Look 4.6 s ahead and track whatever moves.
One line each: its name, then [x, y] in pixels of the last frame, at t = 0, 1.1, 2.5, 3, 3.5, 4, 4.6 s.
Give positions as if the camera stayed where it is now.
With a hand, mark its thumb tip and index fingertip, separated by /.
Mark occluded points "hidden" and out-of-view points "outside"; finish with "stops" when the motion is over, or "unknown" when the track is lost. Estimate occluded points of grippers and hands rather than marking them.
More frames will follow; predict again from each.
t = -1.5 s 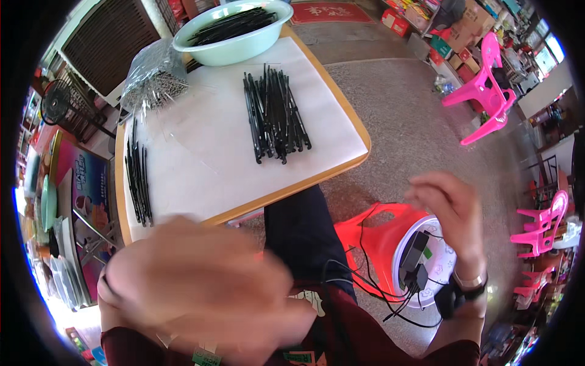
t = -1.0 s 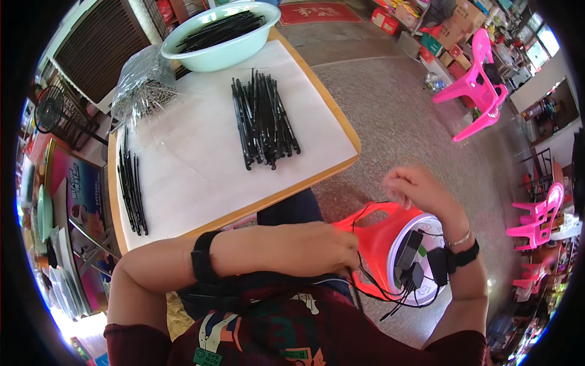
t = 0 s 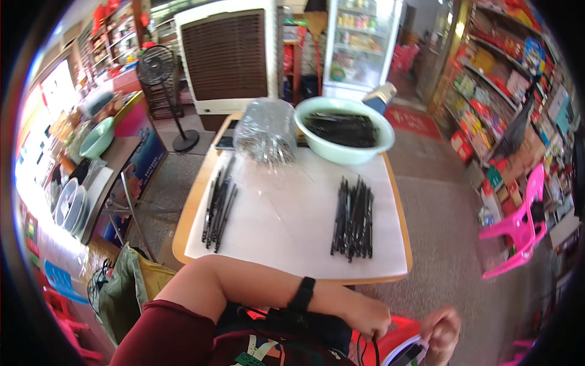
left hand: [365, 341]/[372, 338] [268, 276]/[278, 269] [329, 321]/[342, 314] [352, 316]/[360, 314] [367, 302]/[382, 299] [312, 282]/[325, 274] [268, 246]/[277, 238]
right hand: [437, 329]/[431, 329] [381, 349]/[380, 352] [475, 311]/[469, 287] [530, 284]/[532, 271] [558, 237]/[558, 220] [480, 132]/[471, 133] outside

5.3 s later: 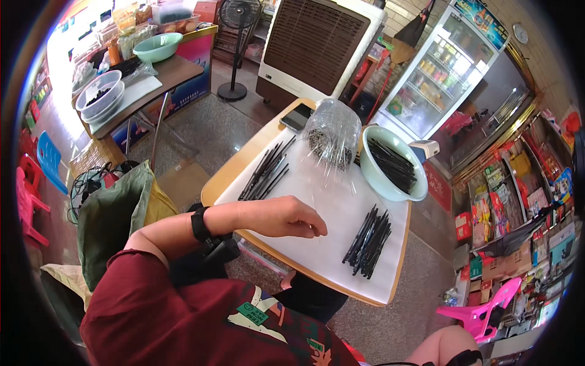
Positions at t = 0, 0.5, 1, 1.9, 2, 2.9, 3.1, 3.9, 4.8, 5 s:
black hinged umbrella rib: hidden hidden hidden hidden hidden [235, 177] [261, 184] [318, 195] [316, 175] [313, 176]
left hand: [311, 236]/[323, 233] [288, 225]/[300, 221] [298, 227]/[309, 224] [259, 187]/[260, 183] [254, 184]/[252, 179] [241, 175]/[240, 174] [263, 184]/[264, 181] [306, 222]/[305, 222] [302, 214]/[304, 209] [302, 213]/[305, 207]
right hand: outside [402, 363]/[395, 355] [389, 352]/[383, 346] [433, 321]/[428, 317] [411, 316]/[408, 308] [328, 237]/[324, 236] [329, 213]/[325, 212] [321, 202]/[319, 200] [342, 230]/[335, 223] [344, 224]/[340, 214]

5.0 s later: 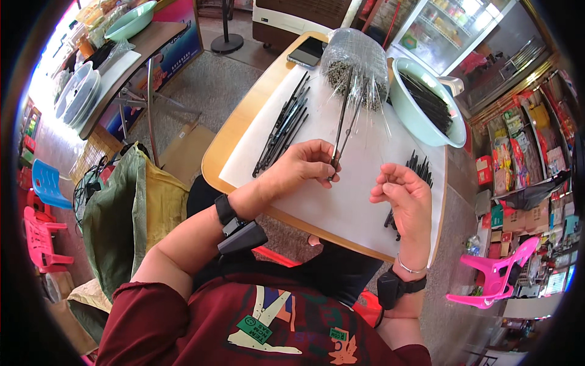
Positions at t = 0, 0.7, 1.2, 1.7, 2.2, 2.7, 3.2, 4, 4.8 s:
black hinged umbrella rib: [343, 121] [354, 130] [355, 132] [357, 134] [361, 140] [360, 139] [360, 144] [320, 149] [326, 150]
thin metal wire: [383, 167] [379, 157] [370, 163] [367, 166] [368, 164] [368, 171] [368, 170] [374, 159] [360, 155]
left hand: [333, 170]/[336, 161] [335, 177]/[343, 163] [334, 186]/[347, 166] [333, 187]/[346, 167] [334, 190]/[348, 170] [334, 190]/[347, 170] [335, 187]/[341, 176] [335, 180]/[337, 176] [335, 178]/[341, 168]
right hand: [388, 182]/[382, 169] [371, 160]/[366, 156] [365, 167]/[359, 163] [364, 168]/[359, 165] [362, 170]/[355, 167] [363, 171]/[357, 167] [362, 170]/[356, 166] [358, 168]/[351, 163] [349, 159]/[351, 162]

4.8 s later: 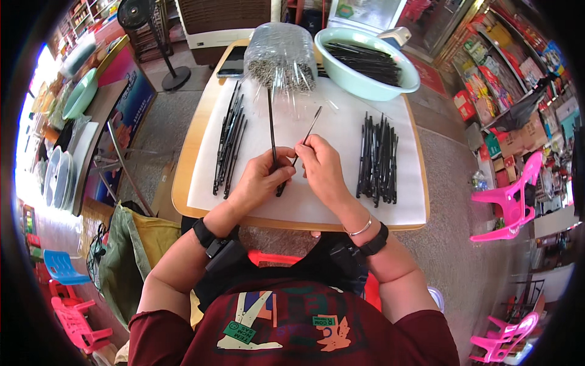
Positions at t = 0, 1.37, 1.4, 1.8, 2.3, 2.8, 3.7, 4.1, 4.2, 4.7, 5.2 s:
black hinged umbrella rib: hidden [270, 131] [273, 131] [285, 116] [278, 119] [277, 116] [280, 118] [285, 118] [285, 118] [291, 124] [285, 122]
thin metal wire: hidden hidden hidden hidden hidden [347, 133] [313, 137] [314, 140] [314, 139] [312, 142] [309, 140]
left hand: [292, 169]/[296, 157] [254, 182]/[258, 178] [262, 179]/[266, 176] [278, 159]/[284, 159] [277, 161]/[281, 158] [275, 163]/[282, 153] [279, 171]/[286, 149] [280, 174]/[289, 152] [280, 174]/[288, 152] [284, 180]/[295, 158] [281, 178]/[290, 158]
right hand: [298, 147]/[302, 149] [263, 147]/[255, 139] [269, 147]/[260, 141] [313, 112]/[320, 109] [335, 193]/[336, 187] [349, 133]/[339, 131] [310, 142]/[304, 141] [309, 145]/[303, 145] [309, 145]/[303, 144] [307, 149]/[302, 147] [304, 148]/[299, 147]

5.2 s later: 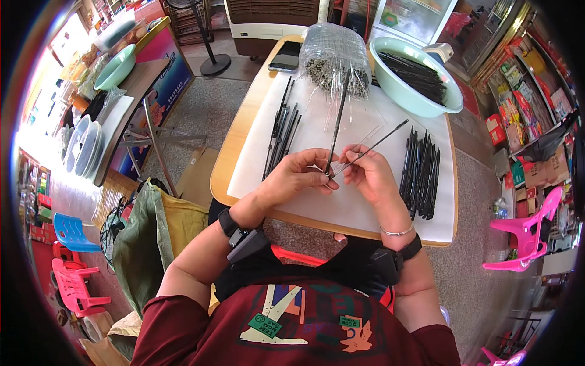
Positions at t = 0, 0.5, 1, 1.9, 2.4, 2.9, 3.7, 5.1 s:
black hinged umbrella rib: [337, 124] [338, 125] [343, 129] [335, 129] [298, 128] [305, 139] [355, 157] hidden
left hand: [327, 179]/[338, 160] [327, 179]/[338, 159] [327, 182]/[339, 162] [326, 181]/[336, 163] [320, 157]/[316, 152] [332, 164]/[330, 164] [348, 185]/[352, 171] [275, 174]/[273, 164]
right hand: [351, 152]/[346, 150] [352, 151]/[347, 150] [351, 152]/[346, 150] [353, 151]/[347, 149] [350, 158]/[340, 147] [349, 154]/[343, 147] [358, 153]/[361, 143] [408, 149]/[404, 146]

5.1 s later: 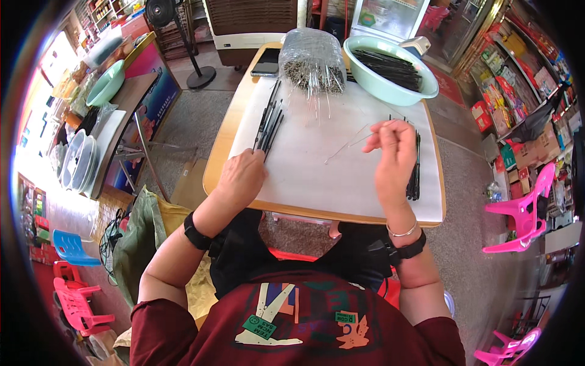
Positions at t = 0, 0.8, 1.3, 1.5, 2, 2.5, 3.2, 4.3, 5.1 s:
black hinged umbrella rib: [261, 135] [291, 150] [323, 117] [328, 111] [323, 113] [327, 114] [339, 115] [294, 126] [310, 138]
thin metal wire: [377, 134] [373, 130] [370, 118] [357, 127] [345, 133] [344, 128] hidden [339, 137] [331, 137]
left hand: [263, 170]/[261, 161] [267, 177]/[265, 171] [311, 157]/[314, 146] [319, 156]/[324, 142] [320, 158]/[324, 144] [320, 160]/[325, 145] [327, 165]/[334, 148] [312, 154]/[312, 155] [321, 160]/[322, 154]
right hand: [383, 131]/[379, 129] [355, 150]/[354, 149] [354, 128]/[351, 126] [352, 125]/[348, 122] [344, 133]/[339, 131] [341, 134]/[338, 134] [342, 136]/[339, 134] [326, 144]/[324, 139] [328, 139]/[328, 141]

